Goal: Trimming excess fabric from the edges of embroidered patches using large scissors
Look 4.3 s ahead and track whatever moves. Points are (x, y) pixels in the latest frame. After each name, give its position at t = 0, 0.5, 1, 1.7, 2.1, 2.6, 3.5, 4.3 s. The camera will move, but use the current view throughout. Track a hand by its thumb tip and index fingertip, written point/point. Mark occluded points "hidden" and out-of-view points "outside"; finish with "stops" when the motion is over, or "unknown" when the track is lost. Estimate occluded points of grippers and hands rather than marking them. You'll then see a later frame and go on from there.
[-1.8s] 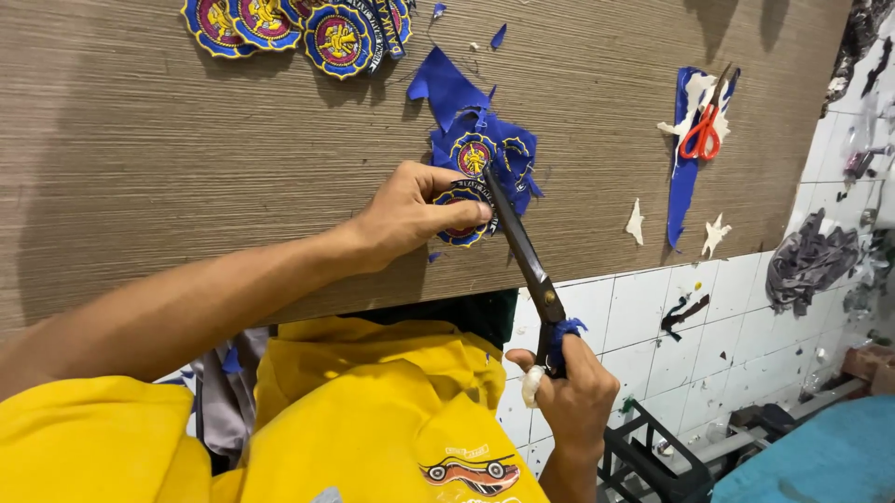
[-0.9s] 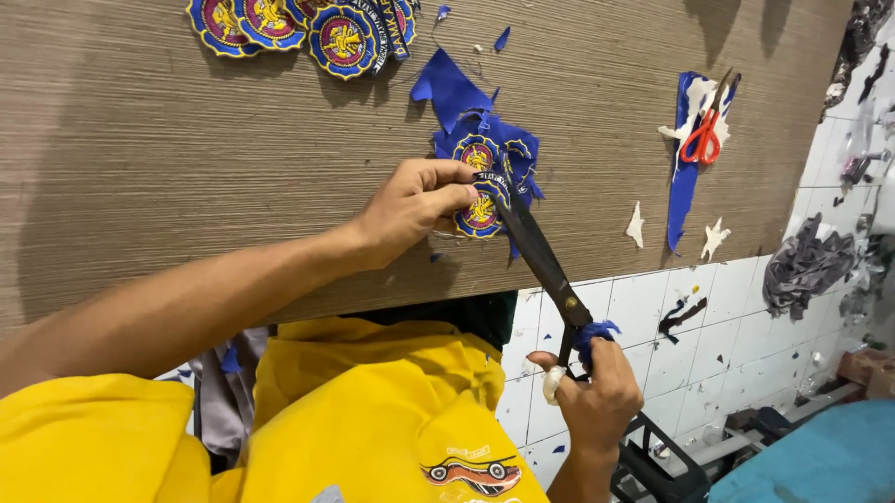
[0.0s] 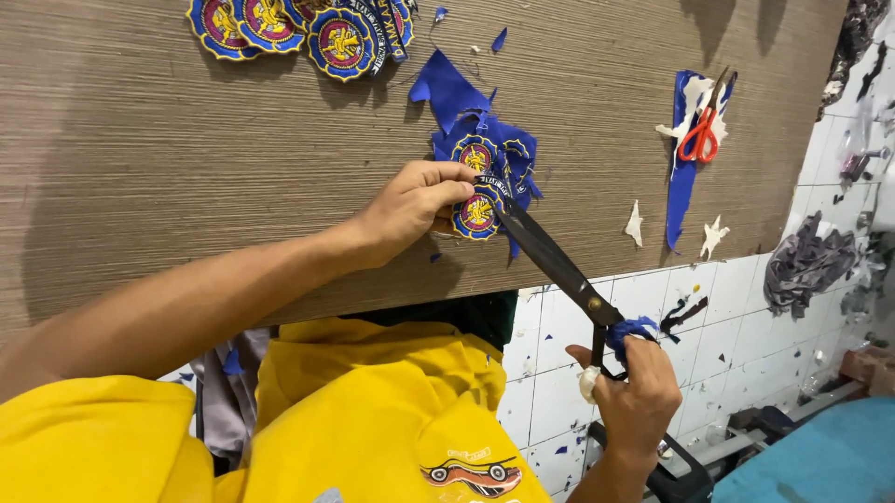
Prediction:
large black scissors: (582, 291) (587, 289) (588, 298) (613, 295) (589, 301) (589, 299) (571, 284) (577, 293)
round embroidered patch: (478, 211) (488, 206) (505, 205) (511, 200) (505, 190) (506, 188) (501, 225) (497, 233)
left hand: (475, 190)/(481, 191) (477, 226)/(508, 180) (490, 220)/(493, 162) (489, 212)/(493, 184) (490, 204)/(490, 191) (489, 205)/(480, 185) (489, 214)/(491, 161) (486, 207)/(492, 155)
right hand: (569, 350)/(615, 351) (580, 344)/(618, 349) (570, 359)/(618, 358) (577, 352)/(627, 364) (566, 351)/(616, 362) (565, 344)/(612, 372) (547, 346)/(591, 357) (552, 354)/(607, 362)

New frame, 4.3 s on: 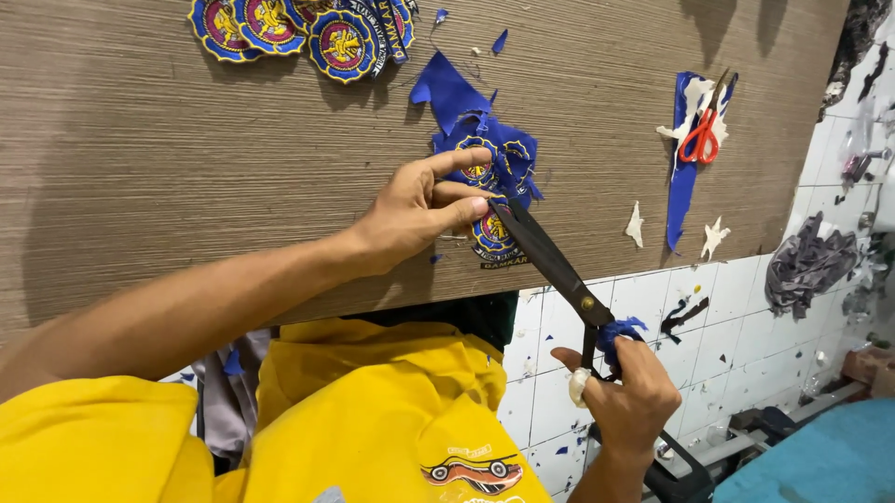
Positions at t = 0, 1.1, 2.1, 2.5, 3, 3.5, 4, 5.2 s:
large black scissors: (578, 292) (657, 199) (635, 253) (517, 316) (523, 317) (544, 296) (531, 314) (556, 299)
round embroidered patch: (496, 232) (515, 273) (475, 288) (467, 273) (463, 268) (435, 253) (444, 248) (457, 253)
left hand: (486, 206)/(491, 154) (479, 182)/(494, 175) (494, 296)/(487, 274) (465, 287)/(473, 278) (466, 274)/(470, 267) (447, 269)/(443, 246) (447, 261)/(457, 245) (447, 256)/(456, 234)
right hand: (553, 353)/(607, 361) (528, 270)/(549, 284) (486, 298)/(505, 310) (505, 408)/(536, 381) (517, 415)/(569, 395) (527, 391)/(574, 381) (525, 405)/(582, 397) (532, 379)/(542, 366)

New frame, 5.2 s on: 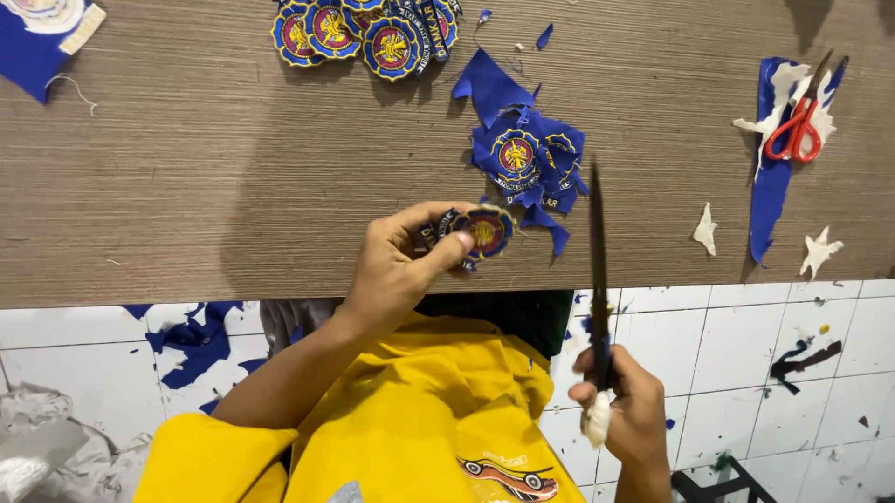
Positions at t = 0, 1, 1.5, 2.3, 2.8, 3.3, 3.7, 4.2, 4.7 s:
large black scissors: (600, 300) (555, 344) (551, 322) (766, 253) (742, 250) (717, 239) (600, 294) (565, 303) (624, 265)
round embroidered patch: (478, 233) (487, 294) (486, 295) (584, 301) (565, 301) (554, 303) (527, 233) (513, 217) (523, 231)
left hand: (468, 236)/(480, 216) (508, 283)/(462, 306) (505, 286)/(453, 306) (493, 294)/(506, 296) (492, 218)/(503, 186) (531, 296)/(534, 235) (500, 233)/(477, 181) (493, 232)/(469, 167) (494, 238)/(484, 206)
right hand: (568, 382)/(581, 370) (599, 446)/(566, 422) (580, 435)/(569, 418) (581, 292)/(611, 307) (564, 301)/(592, 307) (554, 303)/(578, 309) (553, 363)/(592, 345) (540, 368)/(604, 378) (559, 353)/(567, 336)

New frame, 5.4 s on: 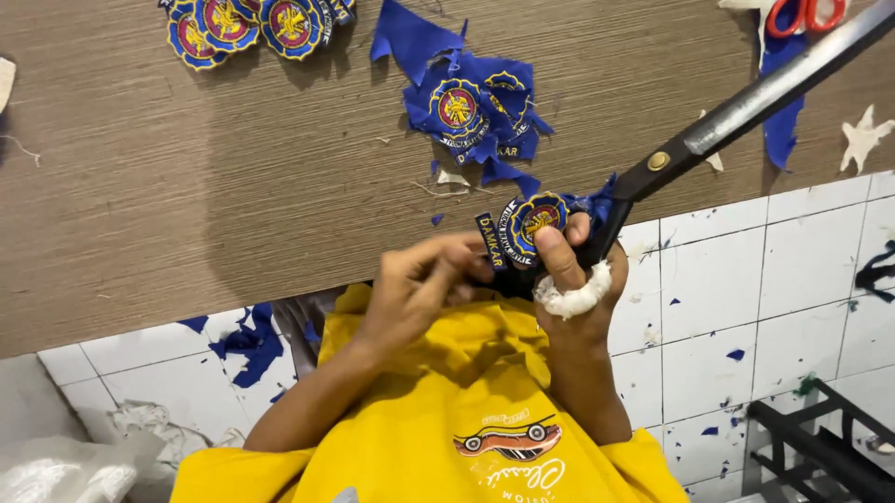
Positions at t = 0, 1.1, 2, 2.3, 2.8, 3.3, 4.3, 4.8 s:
large black scissors: (692, 142) (688, 167) (579, 162) (563, 175) (557, 182) (527, 244) (617, 196) (631, 123)
round embroidered patch: (531, 229) (505, 241) (283, 29) stops
embroidered patch on blue fabric square: (456, 109) (456, 109) (456, 109) (466, 110) (453, 84) (420, 37) (456, 194) (461, 217)
left hand: (470, 247)/(490, 244) (470, 241)/(472, 231) (425, 142)/(414, 101) (451, 127)/(445, 104) (452, 91)/(426, 59) (417, 72)/(410, 54) (457, 191)/(454, 210) (455, 167)/(479, 127)
right hand: (536, 227)/(563, 242) (511, 235)/(536, 245) (526, 254)/(531, 253) (523, 251)/(523, 257) (518, 250)/(522, 258) (518, 316)/(527, 324) (579, 293)/(545, 275) (497, 228)/(533, 224)

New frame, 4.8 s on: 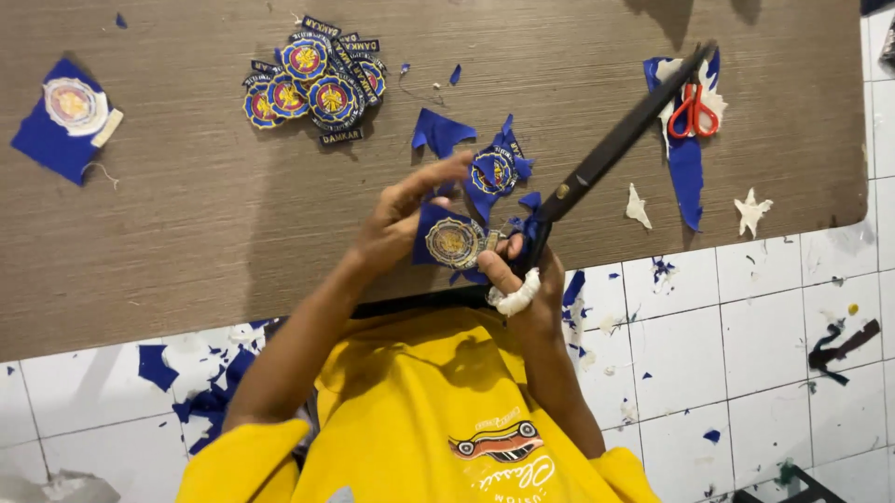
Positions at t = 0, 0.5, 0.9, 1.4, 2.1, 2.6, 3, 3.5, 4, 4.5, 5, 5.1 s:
large black scissors: (576, 179) (557, 188) (592, 173) (614, 193) (568, 186) (536, 272) (548, 278) (537, 269) (533, 265) (569, 184) (551, 237) (532, 283)
embroidered patch on blue fabric square: (452, 240) (439, 215) (468, 245) (481, 238) (460, 241) (406, 204) (400, 205) (397, 212) (403, 212) (443, 234) (414, 231) (403, 224)
left hand: (450, 200)/(468, 173) (455, 235)/(438, 214) (463, 283)/(444, 279) (409, 284)/(411, 286) (446, 245)/(441, 222) (395, 208)/(398, 199) (378, 205)/(390, 202) (380, 210)/(393, 209) (385, 210)/(396, 214) (427, 237)/(428, 241) (408, 229)/(407, 209) (396, 220)/(393, 194)
right hand: (479, 255)/(508, 253) (476, 274)/(500, 274) (486, 254)/(509, 252) (489, 248)/(516, 255) (490, 244)/(492, 253) (530, 320)/(562, 336) (528, 326)/(586, 334) (531, 305)/(582, 328) (523, 297)/(559, 311) (507, 281)/(507, 269) (516, 346)/(535, 297) (519, 344)/(550, 315)

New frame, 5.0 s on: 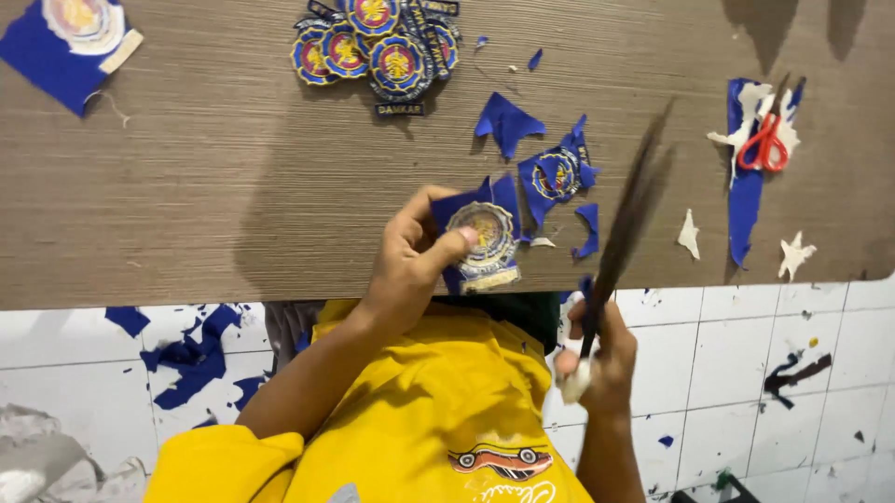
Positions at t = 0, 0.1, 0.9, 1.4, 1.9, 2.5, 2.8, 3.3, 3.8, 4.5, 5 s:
large black scissors: (613, 258) (576, 301) (585, 299) (647, 220) (619, 208) (595, 289) (610, 304) (624, 265) (653, 200) (682, 226) (694, 228)
embroidered patch on blue fabric square: (480, 236) (470, 227) (463, 251) (510, 263) (501, 284) (486, 239) (485, 233) (502, 260) (510, 261) (520, 243) (527, 239)
left hand: (473, 232)/(471, 207) (464, 221)/(460, 189) (464, 237)/(481, 201) (504, 261)/(504, 260) (524, 228)/(524, 219) (475, 236)/(478, 235) (473, 230)/(478, 229) (497, 262)/(497, 262) (501, 305)/(485, 239) (460, 216)/(458, 207) (501, 249)/(498, 259)
right hand: (562, 371)/(577, 316) (553, 363)/(590, 336) (567, 360)/(629, 375) (558, 320)/(561, 299) (513, 293)/(541, 300) (580, 348)/(604, 346) (589, 347)/(656, 377) (569, 310)/(602, 325) (527, 263)/(550, 275) (522, 265)/(549, 273) (536, 255)/(563, 267)

